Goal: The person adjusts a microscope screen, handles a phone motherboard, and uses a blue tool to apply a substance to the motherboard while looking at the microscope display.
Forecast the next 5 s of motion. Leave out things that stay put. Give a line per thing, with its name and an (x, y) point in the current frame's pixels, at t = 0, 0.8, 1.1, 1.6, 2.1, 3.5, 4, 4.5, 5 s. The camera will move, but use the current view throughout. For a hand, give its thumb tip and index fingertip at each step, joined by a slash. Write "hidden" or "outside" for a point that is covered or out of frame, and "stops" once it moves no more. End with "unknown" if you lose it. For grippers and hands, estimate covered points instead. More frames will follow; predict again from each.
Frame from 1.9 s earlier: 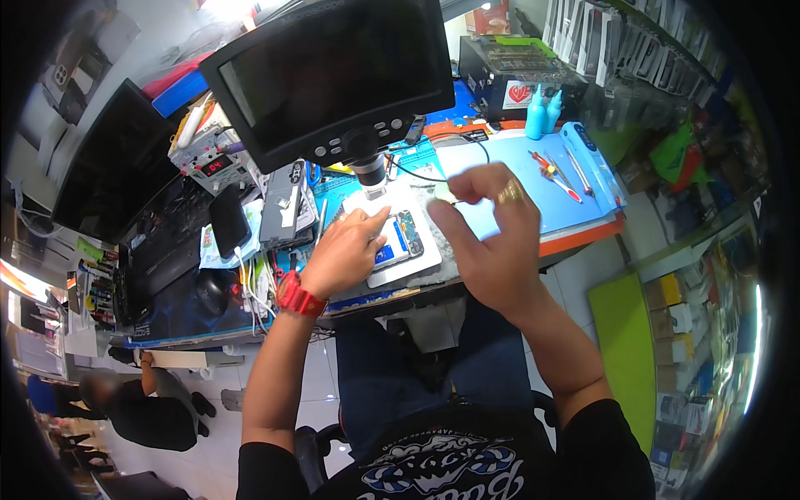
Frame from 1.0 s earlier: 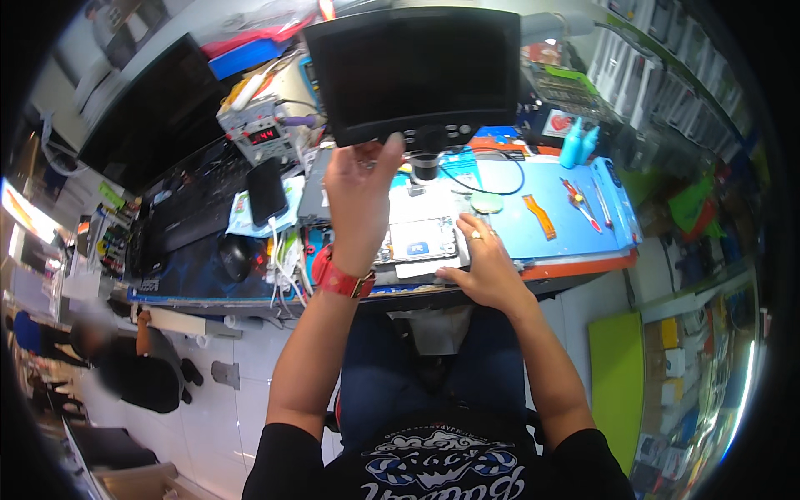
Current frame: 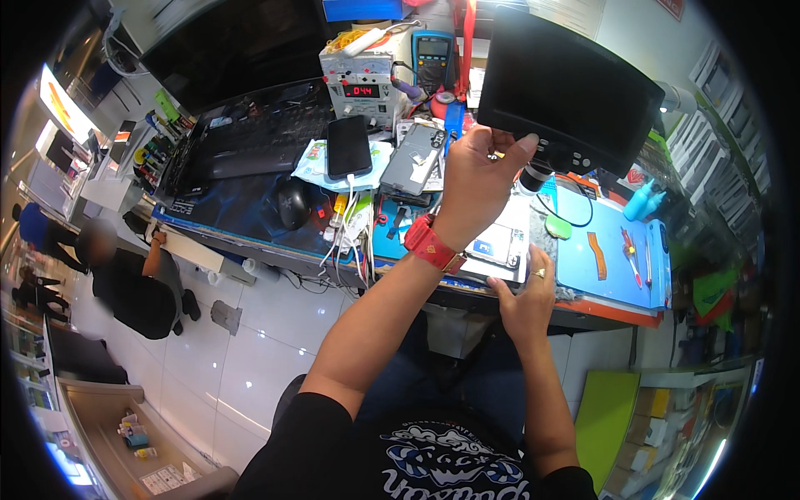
digital microscope with screen: (565, 95) (569, 96) (569, 96) (569, 96) (569, 96) (576, 93) (592, 102) (594, 101) (586, 100)
white charging cable: hidden hidden (340, 273) (327, 283) (283, 211) (633, 44) (624, 33) (620, 36) (641, 65)
left hand: (530, 143)/(517, 145) (499, 163)/(492, 153) (346, 274)/(334, 271) (324, 264)/(328, 265) (337, 350)/(359, 316) outside outside/(483, 6) outside/(497, 14) outside/(465, 3)
right hand: (496, 280)/(532, 246) (500, 281)/(534, 253) (499, 334)/(519, 312) (399, 355)/(401, 331) (279, 284)/(285, 273) (642, 118)/(624, 125) (607, 102)/(597, 88) (610, 111)/(603, 97) (627, 121)/(624, 111)

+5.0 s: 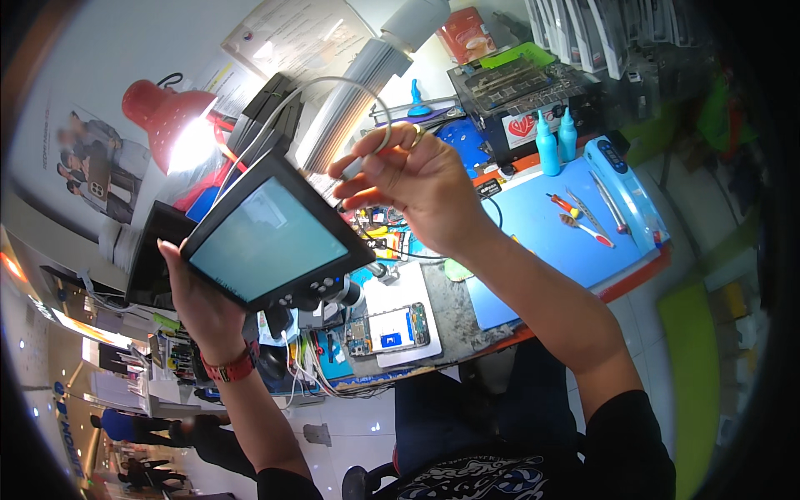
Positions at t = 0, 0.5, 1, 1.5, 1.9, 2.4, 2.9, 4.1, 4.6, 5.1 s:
digital microscope with screen: (275, 237) (253, 280) (244, 309) (235, 317) (240, 305) (230, 300) (238, 306) (242, 299) (247, 296) (234, 295)
white charging cable: (319, 80) (278, 145) (299, 147) (297, 168) (303, 146) (299, 133) (292, 151) (304, 140) (314, 141) (290, 142)
left hand: (159, 251)/(202, 212) (146, 271)/(178, 264) (153, 275)/(185, 277) (153, 278)/(184, 287) (149, 283)/(183, 283) (152, 275)/(183, 280) (152, 268)/(181, 269) (151, 270)/(186, 269) (156, 266)/(187, 266) (148, 266)/(182, 271)
right hand: (369, 158)/(356, 152) (319, 198)/(328, 201) (301, 267)/(315, 268) (287, 306)/(321, 305) (305, 289)/(337, 277) (313, 261)/(335, 262) (304, 283)/(331, 269) (318, 268)/(306, 244) (321, 273)/(314, 259) (317, 270)/(321, 257)

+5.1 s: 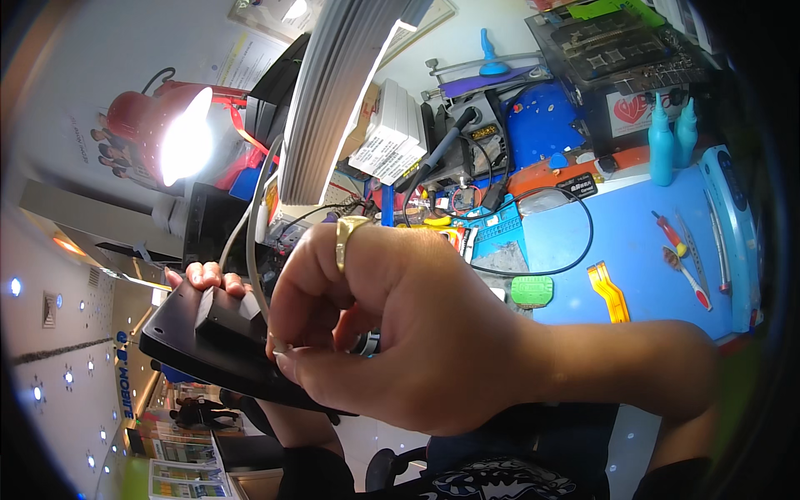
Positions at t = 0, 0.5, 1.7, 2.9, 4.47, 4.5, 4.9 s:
digital microscope with screen: (228, 343) (248, 342) (230, 337) (273, 342) (255, 343) (252, 341) (293, 308)
opened phone with exposed motherboard: hidden hidden hidden (442, 361) (595, 336) stops
white charging cable: (272, 147) (355, 223) (280, 232) (430, 337) (488, 399) (490, 400) (476, 454)
left hand: (167, 277)/(196, 287) (162, 277)/(194, 278) (177, 274)/(203, 284) (183, 275)/(203, 263) (184, 285)/(198, 258) (188, 284)/(198, 254) (172, 266)/(195, 233)
right hand: (293, 360)/(299, 342) (315, 265)/(361, 239) (270, 316)/(284, 304) (458, 379)/(470, 347) (510, 315)/(512, 310) (509, 315)/(511, 310) (507, 357)/(502, 334)

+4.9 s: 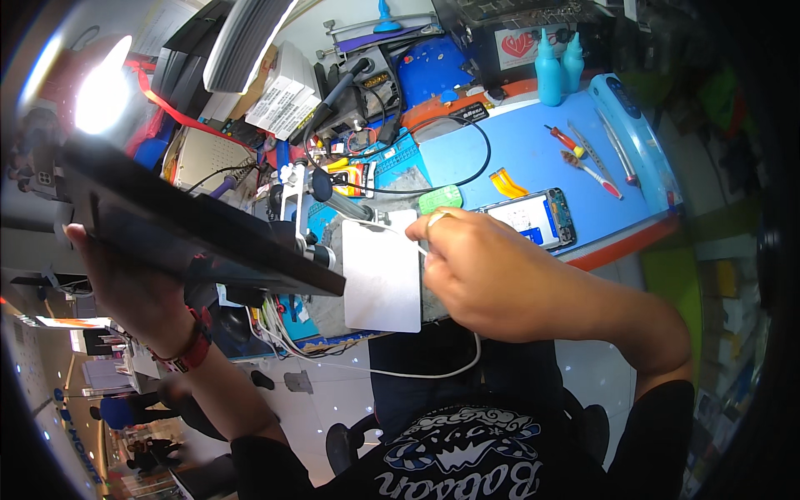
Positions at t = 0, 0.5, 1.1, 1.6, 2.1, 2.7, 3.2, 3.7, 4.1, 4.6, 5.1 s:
digital microscope with screen: (206, 225) (204, 193) (154, 275) (154, 275) (154, 275) (197, 251) (253, 473) (253, 483) (256, 480) (244, 460) (238, 435)
white charging cable: (438, 375) (330, 398) (66, 352) (28, 202) (99, 64) (314, 96) (452, 134) (433, 153) (429, 150) (424, 160) (422, 168)
left hand: (76, 242)/(98, 192) (80, 247)/(121, 190) (83, 361)/(93, 332) (57, 238)/(47, 202) (86, 149)/(86, 116) (204, 291)/(128, 193) (172, 438)/(144, 445) (195, 451)/(162, 465) (196, 450)/(165, 465) (204, 430)/(157, 450) (210, 416)/(151, 427)
right hand: (435, 262)/(422, 245) (360, 433)/(353, 424) (173, 416)/(160, 399) unknown

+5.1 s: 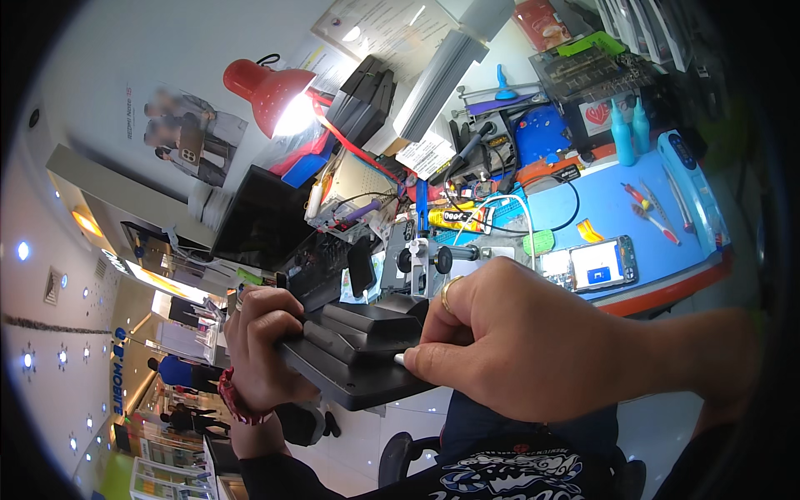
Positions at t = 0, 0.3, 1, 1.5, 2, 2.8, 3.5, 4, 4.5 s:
digital microscope with screen: (358, 350) (361, 344) (373, 208) (383, 201) (398, 184) (384, 187) stops
opened phone with exposed motherboard: (588, 266) (588, 266) (588, 266) (588, 266) (588, 266) (586, 267) (590, 264) (497, 286) (473, 297)
white charging cable: (512, 197) (512, 199) (418, 289) stops
left hand: (335, 341)/(294, 323) (338, 337)/(297, 318) (324, 175)/(320, 184) (339, 154)/(335, 162) (351, 147)/(349, 139) (464, 322)/(452, 306) (486, 325)/(464, 289) (494, 333)/(457, 271) (475, 325)/(448, 276)
right hand: (410, 368)/(440, 372) (410, 362)/(441, 365) (489, 349)/(500, 323) (510, 330)/(510, 312) (520, 325)/(520, 309) (611, 295)/(608, 236) (616, 292)/(609, 233) (531, 305)/(520, 252) (492, 316)/(480, 263)

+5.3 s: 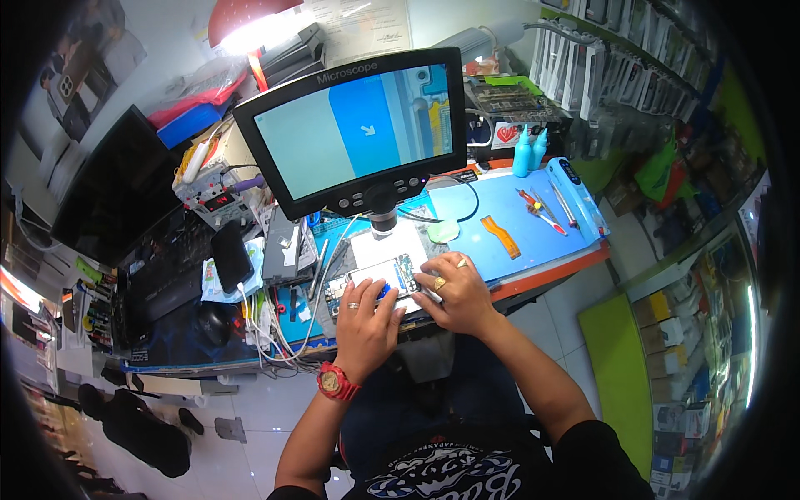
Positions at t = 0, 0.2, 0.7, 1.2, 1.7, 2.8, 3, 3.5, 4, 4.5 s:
right hand: (418, 297)/(418, 280) (417, 297)/(415, 279) (418, 295)/(415, 278) (418, 295)/(415, 277) (418, 295)/(415, 276) (425, 270)/(434, 250) (402, 234)/(411, 209) (437, 186)/(440, 163) (451, 264)/(453, 263) (449, 265)/(451, 263)

